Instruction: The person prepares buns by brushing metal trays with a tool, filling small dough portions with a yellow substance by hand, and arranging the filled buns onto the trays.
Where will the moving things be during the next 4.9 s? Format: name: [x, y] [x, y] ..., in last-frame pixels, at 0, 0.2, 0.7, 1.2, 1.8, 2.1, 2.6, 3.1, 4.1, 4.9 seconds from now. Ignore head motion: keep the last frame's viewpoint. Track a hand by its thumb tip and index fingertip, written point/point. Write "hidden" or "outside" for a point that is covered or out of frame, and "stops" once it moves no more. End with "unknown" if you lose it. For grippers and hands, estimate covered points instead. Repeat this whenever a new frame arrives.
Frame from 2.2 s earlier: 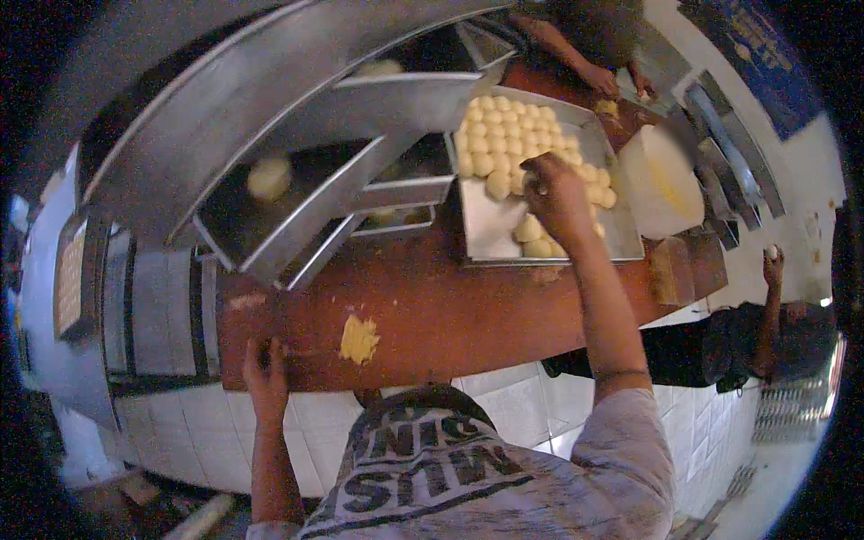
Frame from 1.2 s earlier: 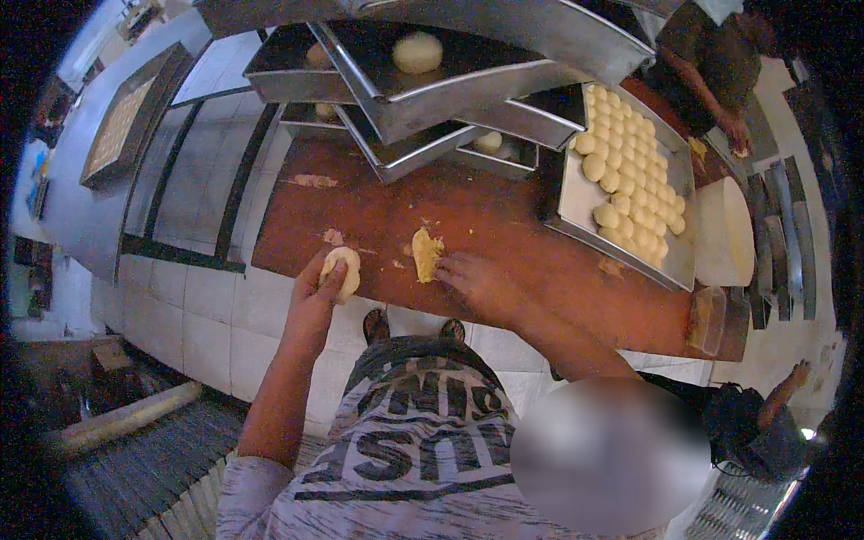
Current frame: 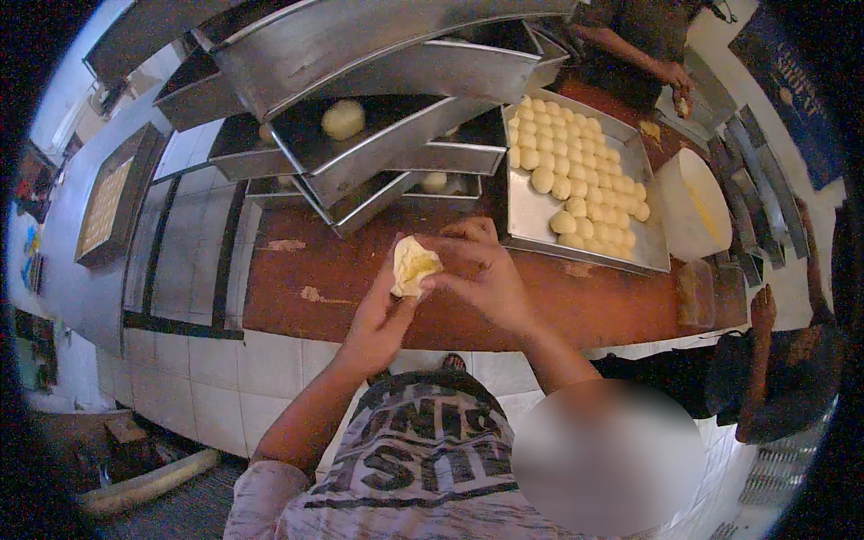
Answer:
pale dough ball: [413, 266] [410, 264] [415, 270] [410, 278] [391, 310] [392, 277] [397, 277] hidden hidden hidden
pale dough ball: [563, 224] [563, 224] [563, 224] [563, 224] [563, 224] [563, 224] [563, 224] [563, 224] [563, 224] [506, 214]
left hand: [409, 294]/[404, 247] [410, 266]/[411, 232] [396, 243]/[418, 249] [406, 245]/[424, 261] [392, 243]/[428, 252] [419, 278]/[420, 229] [406, 256]/[388, 237] [311, 284]/[298, 271] [333, 298]/[323, 283] [395, 287]/[391, 260]
right hand: [432, 275]/[430, 240] [429, 282]/[428, 246] [431, 279]/[427, 260] [430, 278]/[427, 260] [417, 327]/[403, 307] [423, 261]/[415, 259] [402, 314]/[377, 262] unknown

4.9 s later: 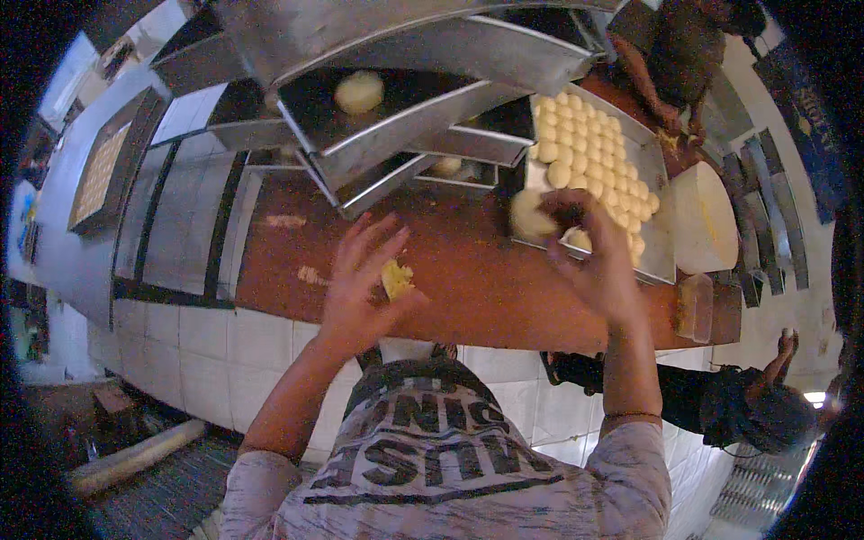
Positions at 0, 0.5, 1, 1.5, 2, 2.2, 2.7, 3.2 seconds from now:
pale dough ball: [532, 213] [316, 299] [385, 265] [427, 264] [429, 274] [410, 270] [411, 282] [398, 319]
left hand: [403, 277]/[401, 248] [329, 304]/[324, 286] [390, 264]/[384, 244] [426, 294]/[417, 242] [429, 266]/[441, 245] [406, 231]/[429, 237] [413, 241]/[435, 253] [414, 249]/[431, 272]
right hand: [551, 235]/[547, 207] [410, 290]/[383, 278] [444, 273]/[434, 256] [453, 280]/[457, 240] [449, 286]/[450, 250] [438, 312]/[426, 279] [447, 287]/[443, 272] [435, 328]/[417, 311]

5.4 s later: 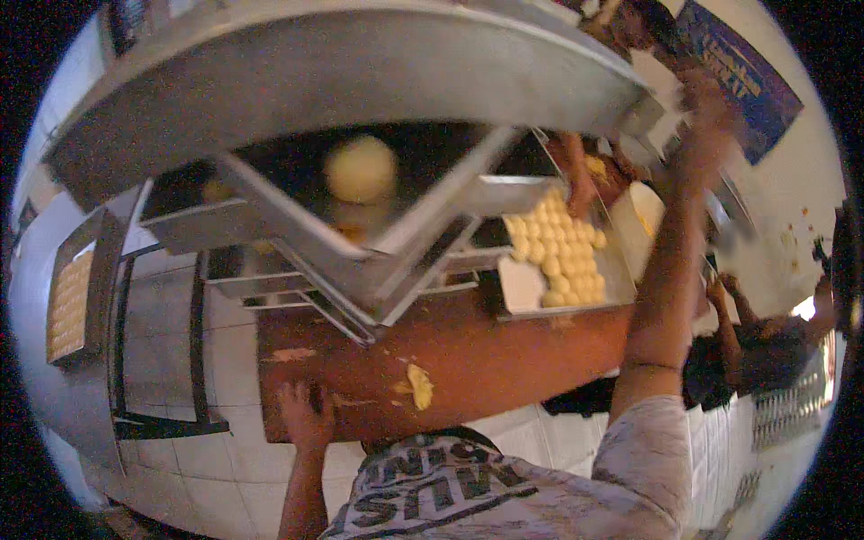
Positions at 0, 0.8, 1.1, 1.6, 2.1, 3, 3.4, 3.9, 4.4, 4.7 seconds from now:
pale dough ball: hidden [453, 405] [355, 414] [400, 381] [431, 368] [439, 383] [420, 385] [427, 398] [422, 417] [428, 396]
pinch of yellow filling: hidden hidden hidden [442, 387] [435, 369] hidden hidden hidden hidden hidden
left hand: [321, 391]/[304, 384] [458, 413]/[443, 379] [359, 414]/[340, 398] [405, 385]/[400, 376] [444, 391]/[431, 353] [431, 369]/[437, 362] [414, 366]/[422, 360] [414, 373]/[427, 364] [408, 374]/[425, 368] [402, 386]/[412, 344]
right hand: [673, 101]/[680, 84] [489, 387]/[464, 360] [437, 407]/[412, 397] [459, 380]/[446, 379] [462, 377]/[458, 343] [465, 400]/[460, 382] [457, 398]/[447, 385] [454, 391]/[451, 377] [449, 422]/[440, 415] [446, 388]/[442, 384]

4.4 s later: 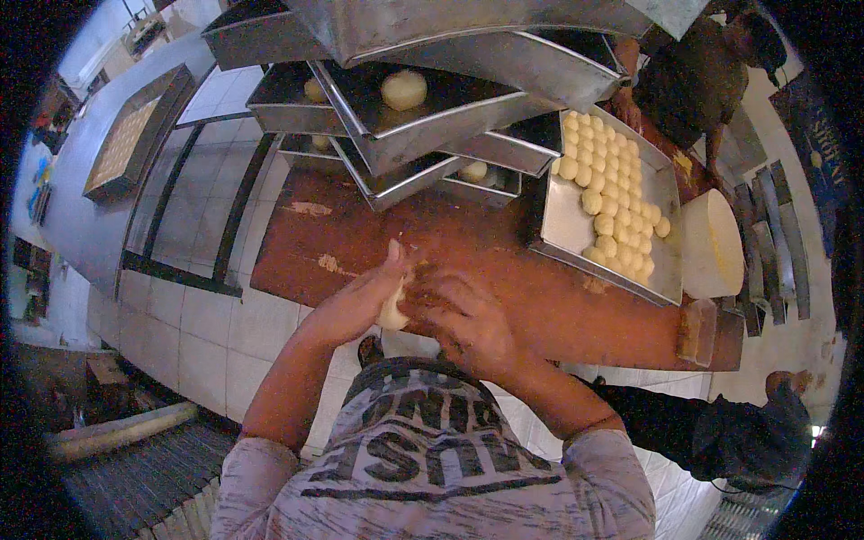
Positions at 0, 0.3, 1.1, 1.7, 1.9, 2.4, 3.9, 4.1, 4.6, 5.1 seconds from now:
pale dough ball: [394, 308] [406, 281] [574, 236] outside outside outside hidden hidden hidden hidden
pale dough ball: hidden hidden hidden hidden hidden hidden [331, 306] [323, 311] [321, 297] [343, 290]
left hand: [392, 245]/[420, 257] [372, 246]/[408, 214] [432, 249]/[412, 217] [357, 259]/[342, 242] [362, 256]/[349, 239] [348, 264]/[333, 242] [329, 299]/[323, 284] [344, 324]/[319, 293] [324, 295]/[326, 289] [345, 284]/[345, 278]
right hand: [418, 322]/[409, 305] [427, 274]/[425, 268] [597, 269]/[570, 195] outside outside outside [425, 271]/[409, 250] [424, 298]/[406, 276] [390, 292]/[378, 275] [454, 297]/[448, 284]

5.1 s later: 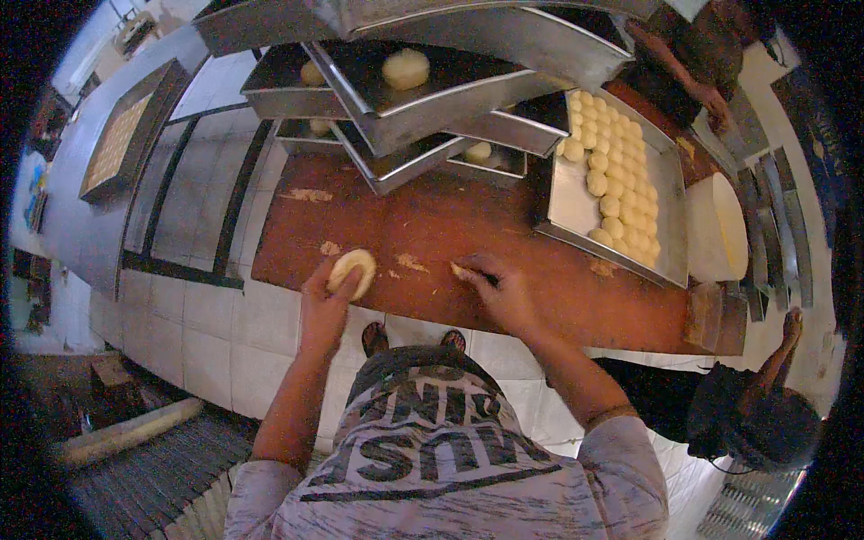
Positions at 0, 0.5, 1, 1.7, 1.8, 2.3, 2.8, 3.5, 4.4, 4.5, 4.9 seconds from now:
pale dough ball: [352, 274] [477, 243] [493, 240] [536, 236] [528, 240] [498, 258] [391, 270] [342, 268] [441, 234] [440, 231] [444, 240]
handful of yellow filling: hidden hidden hidden hidden hidden [746, 226] [512, 244] [423, 226] stops
left hand: [355, 268]/[354, 261] [444, 246]/[464, 235] [471, 234]/[477, 229] [518, 233]/[523, 228] [503, 237]/[515, 234] [474, 255]/[478, 250] [342, 263]/[377, 257] [295, 268]/[332, 257] [427, 270]/[442, 220] [426, 265]/[432, 210] [436, 223]/[454, 206]
right hand: [466, 279]/[459, 266] [486, 290]/[484, 255] [730, 214]/[734, 211] [701, 214]/[703, 212] [701, 214]/[703, 214] [748, 223]/[743, 219] [499, 271]/[502, 245] [481, 243]/[472, 223] [460, 279]/[460, 236] [470, 266]/[483, 216] [460, 275]/[462, 242]

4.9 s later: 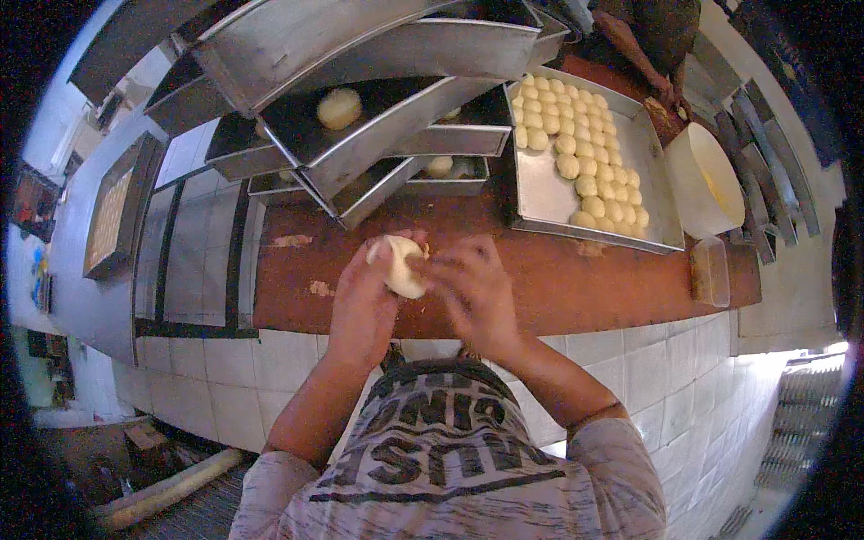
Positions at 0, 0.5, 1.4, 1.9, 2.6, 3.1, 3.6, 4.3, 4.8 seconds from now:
pale dough ball: [401, 266] [426, 273] [411, 285] [396, 277] [424, 287] hidden outside outside hidden
left hand: [388, 252]/[405, 231] [410, 251]/[420, 246] [392, 248]/[411, 259] [383, 271]/[404, 220] [441, 296]/[416, 233] [317, 275]/[302, 262] [313, 273]/[303, 253] [314, 285]/[298, 265] [293, 279]/[280, 266]
right hand: [426, 295]/[418, 264] [435, 272]/[436, 249] [425, 276]/[422, 259] [424, 272]/[418, 265] [423, 309]/[392, 269] unknown

